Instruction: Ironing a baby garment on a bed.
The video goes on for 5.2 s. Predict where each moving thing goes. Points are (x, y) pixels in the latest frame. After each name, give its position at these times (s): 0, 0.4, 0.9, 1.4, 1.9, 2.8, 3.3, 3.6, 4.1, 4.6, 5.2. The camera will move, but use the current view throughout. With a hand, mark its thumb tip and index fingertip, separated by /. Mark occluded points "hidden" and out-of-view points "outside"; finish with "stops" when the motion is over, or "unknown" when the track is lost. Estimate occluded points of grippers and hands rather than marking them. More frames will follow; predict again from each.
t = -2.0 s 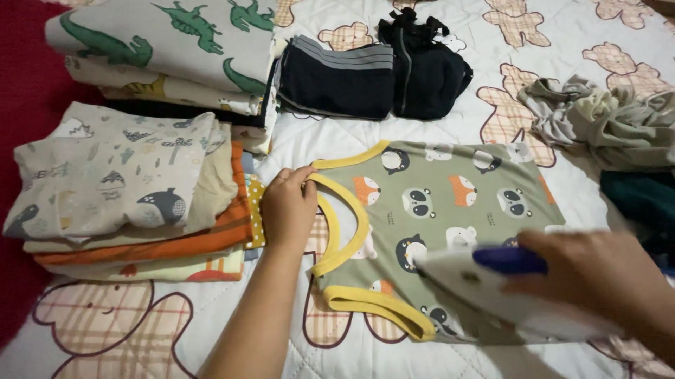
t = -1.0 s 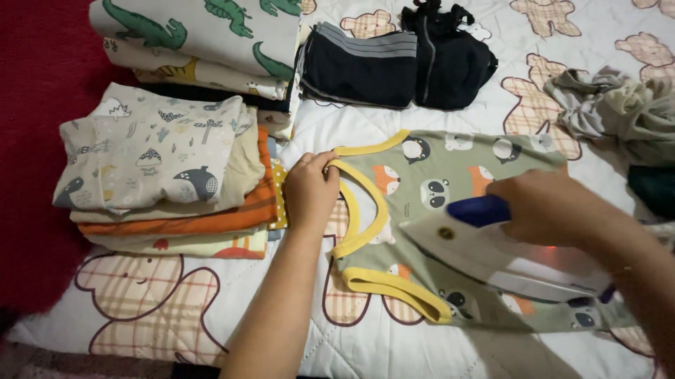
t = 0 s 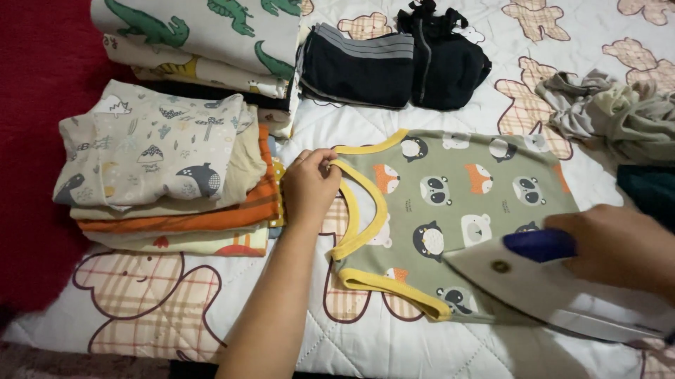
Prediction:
white and blue clothes iron: (554, 282) (447, 273) (451, 276) (516, 258) (415, 174) (418, 176) (434, 179) (467, 202) (459, 190) (508, 181) (550, 265)
left hand: (331, 166)/(333, 157) (332, 166)/(332, 157) (332, 167)/(332, 159) (334, 167)/(331, 164) (327, 167)/(325, 167) (325, 169)/(324, 170) (322, 167)/(322, 169) (330, 167)/(332, 159) (397, 197)/(374, 153) (406, 208)/(373, 153) (402, 200)/(372, 153)
right hand: (575, 265)/(552, 244) (443, 258)/(429, 239) (446, 263)/(432, 242) (521, 230)/(512, 215) (403, 156)/(397, 132) (408, 153)/(399, 136) (422, 147)/(423, 136) (444, 187)/(450, 149) (421, 171)/(451, 142) (468, 170)/(494, 140) (522, 257)/(549, 227)

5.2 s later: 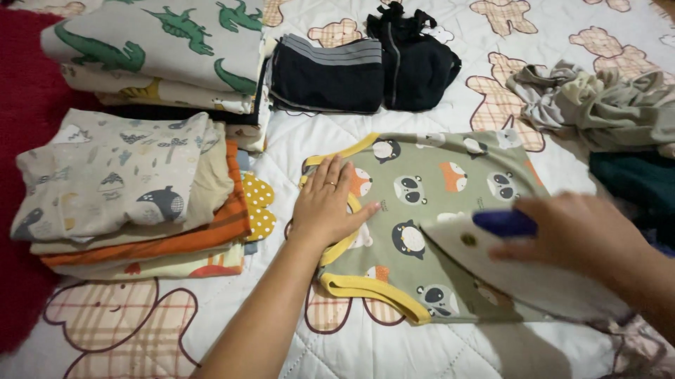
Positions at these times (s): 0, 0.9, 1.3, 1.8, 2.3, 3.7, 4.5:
white and blue clothes iron: (524, 263) (528, 192) (566, 292) (524, 232) (506, 186) (537, 202) (545, 216)
left hand: (377, 206)/(345, 161) (376, 206)/(346, 160) (374, 206)/(347, 162) (374, 206)/(347, 162) (376, 203)/(350, 160) (460, 197)/(443, 163) (462, 222)/(442, 183)
right hand: (496, 257)/(522, 225) (501, 171)/(545, 152) (541, 277)/(582, 258) (495, 212)/(541, 191) (474, 154)/(509, 130) (512, 165)/(544, 142) (519, 180)/(560, 163)

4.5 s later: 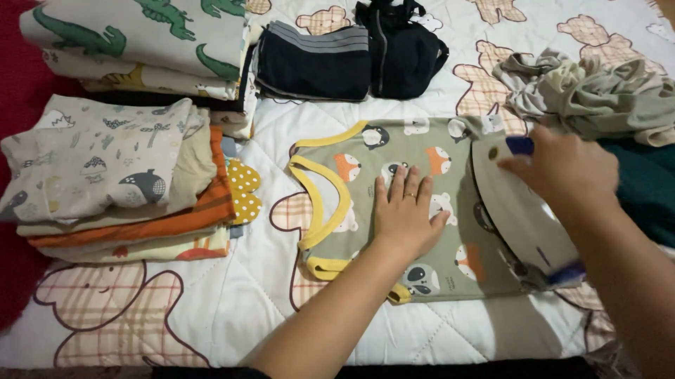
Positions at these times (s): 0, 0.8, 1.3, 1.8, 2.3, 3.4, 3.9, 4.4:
white and blue clothes iron: (524, 205) (533, 219) (536, 251) (495, 172) (527, 261) (480, 178) (510, 291) (476, 219)
left hand: (443, 212)/(425, 173) (441, 211)/(425, 173) (443, 213)/(426, 174) (433, 226)/(417, 188) (430, 243)/(414, 201) (427, 243)/(413, 200) (436, 234)/(406, 182) (438, 240)/(409, 184)
right hand: (500, 170)/(539, 153) (505, 184)/(544, 166) (509, 217)/(546, 197) (473, 144)/(515, 127) (500, 230)/(542, 213) (453, 157)/(495, 137) (480, 271)/(518, 250) (427, 206)/(455, 174)

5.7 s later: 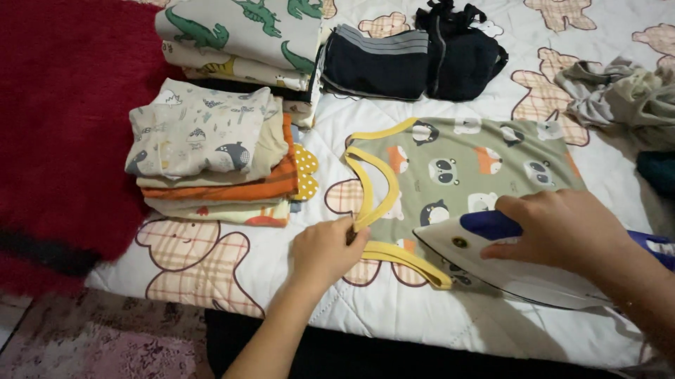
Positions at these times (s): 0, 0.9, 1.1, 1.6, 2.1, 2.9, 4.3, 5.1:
white and blue clothes iron: (514, 258) (568, 251) (567, 256) (434, 165) (446, 182) (534, 219) (605, 286) (573, 173)
left hand: (366, 232)/(350, 237) (352, 228)/(346, 227) (354, 231)/(349, 221) (353, 232)/(351, 222) (383, 201)/(371, 185) (453, 174)/(431, 140) (460, 194)/(436, 154) (458, 193)/(438, 155)
right hand: (485, 261)/(511, 225) (536, 242)/(571, 218) (542, 247)/(578, 220) (400, 166)/(423, 131) (408, 170)/(432, 141) (504, 221)/(535, 192) (575, 260)/(631, 252) (549, 147)/(603, 134)

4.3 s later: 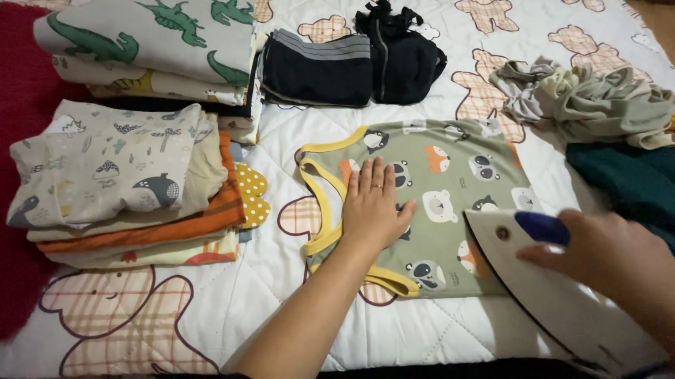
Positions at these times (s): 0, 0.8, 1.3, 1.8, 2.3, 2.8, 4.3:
white and blue clothes iron: (548, 279) (510, 171) (524, 262) (450, 201) (416, 176) (385, 168) (474, 178)
left hand: (412, 201)/(386, 163) (410, 201)/(388, 163) (409, 197)/(388, 162) (317, 157)/(303, 153) (308, 152)/(297, 148) (304, 154)/(293, 142) (301, 150)/(295, 145)
right hand: (521, 257)/(566, 244) (488, 147)/(532, 133) (496, 235)/(531, 215) (416, 192)/(447, 167) (393, 178)/(406, 144) (345, 173)/(368, 138) (452, 171)/(478, 146)

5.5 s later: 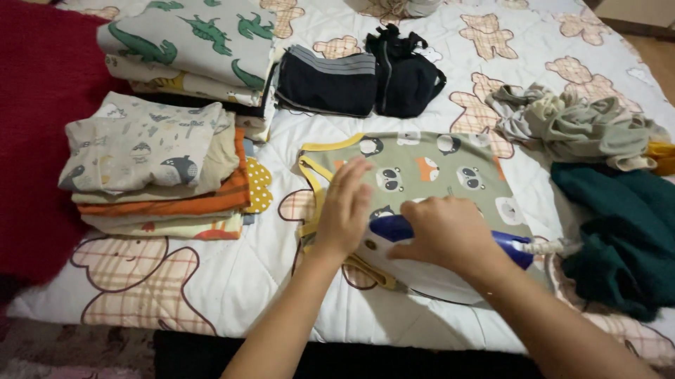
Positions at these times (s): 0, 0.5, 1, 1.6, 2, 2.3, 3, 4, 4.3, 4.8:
white and blue clothes iron: (432, 258) (423, 243) (439, 250) (493, 209) (481, 174) (492, 205) (501, 205) (506, 276) (452, 224) (374, 172)
left hand: (365, 185)/(367, 167) (341, 194)/(338, 160) (356, 197)/(348, 163) (395, 225)/(385, 190) (393, 225)/(385, 189) (394, 225)/(387, 190) (439, 207)/(424, 176) (413, 218)/(405, 188) (364, 208)/(352, 176) (351, 190)/(324, 156)
right hand: (393, 260)/(419, 228) (380, 246)/(403, 217) (405, 245)/(424, 217) (464, 195)/(498, 176) (458, 155)/(491, 142) (469, 182)/(502, 167) (478, 179)/(506, 160) (479, 249)/(507, 225) (420, 210)/(442, 184) (346, 163)/(360, 136)

